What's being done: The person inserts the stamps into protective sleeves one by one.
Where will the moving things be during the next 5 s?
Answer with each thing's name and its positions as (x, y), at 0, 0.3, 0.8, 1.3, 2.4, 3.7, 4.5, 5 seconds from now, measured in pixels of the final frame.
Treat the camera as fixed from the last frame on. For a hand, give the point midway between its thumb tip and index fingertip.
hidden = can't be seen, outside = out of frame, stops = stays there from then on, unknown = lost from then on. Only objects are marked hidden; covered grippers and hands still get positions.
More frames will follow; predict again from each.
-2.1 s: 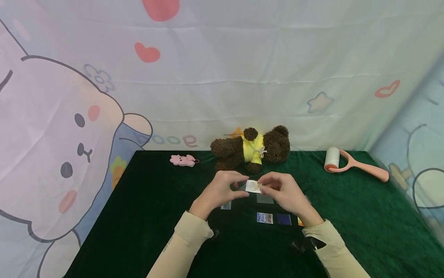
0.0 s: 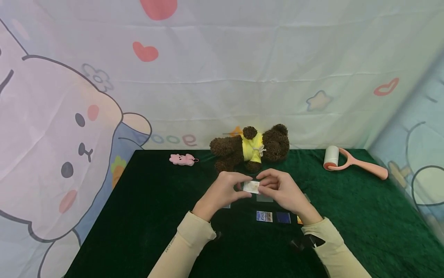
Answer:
white stamp: (252, 187) (252, 187) (251, 187) (251, 188) (244, 192) (241, 200) stops
clear plastic sleeve: (248, 186) (247, 186) (248, 187) (249, 188) (244, 192) (241, 202) stops
right hand: (254, 180) (254, 181) (254, 180) (253, 181) (257, 181) (257, 188) (261, 199) (262, 204)

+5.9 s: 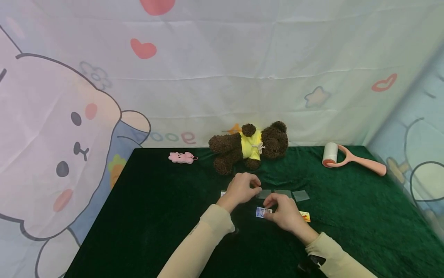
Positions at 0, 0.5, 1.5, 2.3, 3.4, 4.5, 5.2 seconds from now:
blue and white picture stamp: (264, 212) (265, 213) (272, 192) (264, 187) (258, 176) (261, 173) (261, 174)
clear plastic sleeve: (264, 194) (264, 194) (256, 184) (246, 178) (249, 178) stops
left hand: (257, 184) (259, 188) (253, 179) (243, 174) (244, 178) stops
right hand: (260, 205) (262, 204) (267, 187) (260, 181) (258, 174) (261, 170) (260, 171)

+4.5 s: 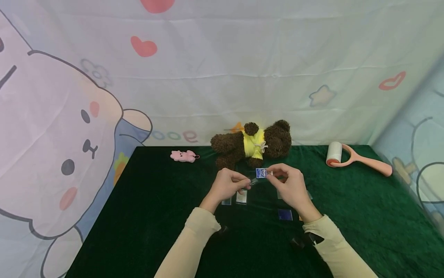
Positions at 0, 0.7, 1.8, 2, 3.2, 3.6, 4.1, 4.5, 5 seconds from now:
blue and white picture stamp: (264, 173) (263, 174) (261, 177) (261, 178) (260, 180) (259, 182) stops
right hand: (263, 170) (262, 171) (261, 174) (261, 175) (260, 176) stops

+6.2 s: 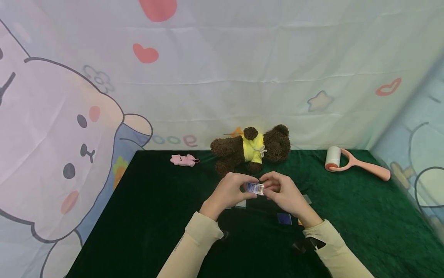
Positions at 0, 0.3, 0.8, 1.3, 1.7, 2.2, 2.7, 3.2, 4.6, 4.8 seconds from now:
blue and white picture stamp: (255, 188) (255, 189) (255, 192) (257, 194) (257, 192) (258, 195) (257, 200) (257, 202) stops
clear plastic sleeve: (254, 188) (254, 189) (254, 192) (257, 194) (257, 193) (258, 196) (257, 201) (257, 203) stops
left hand: (254, 186) (254, 186) (253, 186) (254, 187) (253, 186) (252, 190) (251, 194) (250, 195) (271, 190) (273, 190)
right hand: (258, 182) (258, 183) (257, 185) (258, 184) (263, 182) (269, 185) (272, 190) (273, 194) (278, 209) (278, 209)

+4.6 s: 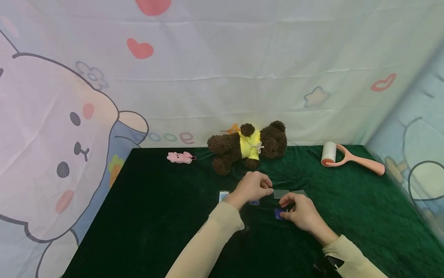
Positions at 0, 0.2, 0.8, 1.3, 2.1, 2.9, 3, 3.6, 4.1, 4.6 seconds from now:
dark blue stamp: (281, 214) (281, 214) (282, 213) (282, 217) (283, 203) (274, 189) (273, 188) (268, 178) stops
clear plastic sleeve: (281, 194) (281, 194) (282, 193) (280, 192) (274, 183) (257, 179) stops
left hand: (268, 186) (270, 186) (275, 189) (274, 188) (270, 181) (252, 175) (251, 176) stops
right hand: (275, 205) (275, 205) (275, 205) (276, 204) (278, 195) (269, 185) (268, 183) (265, 174) stops

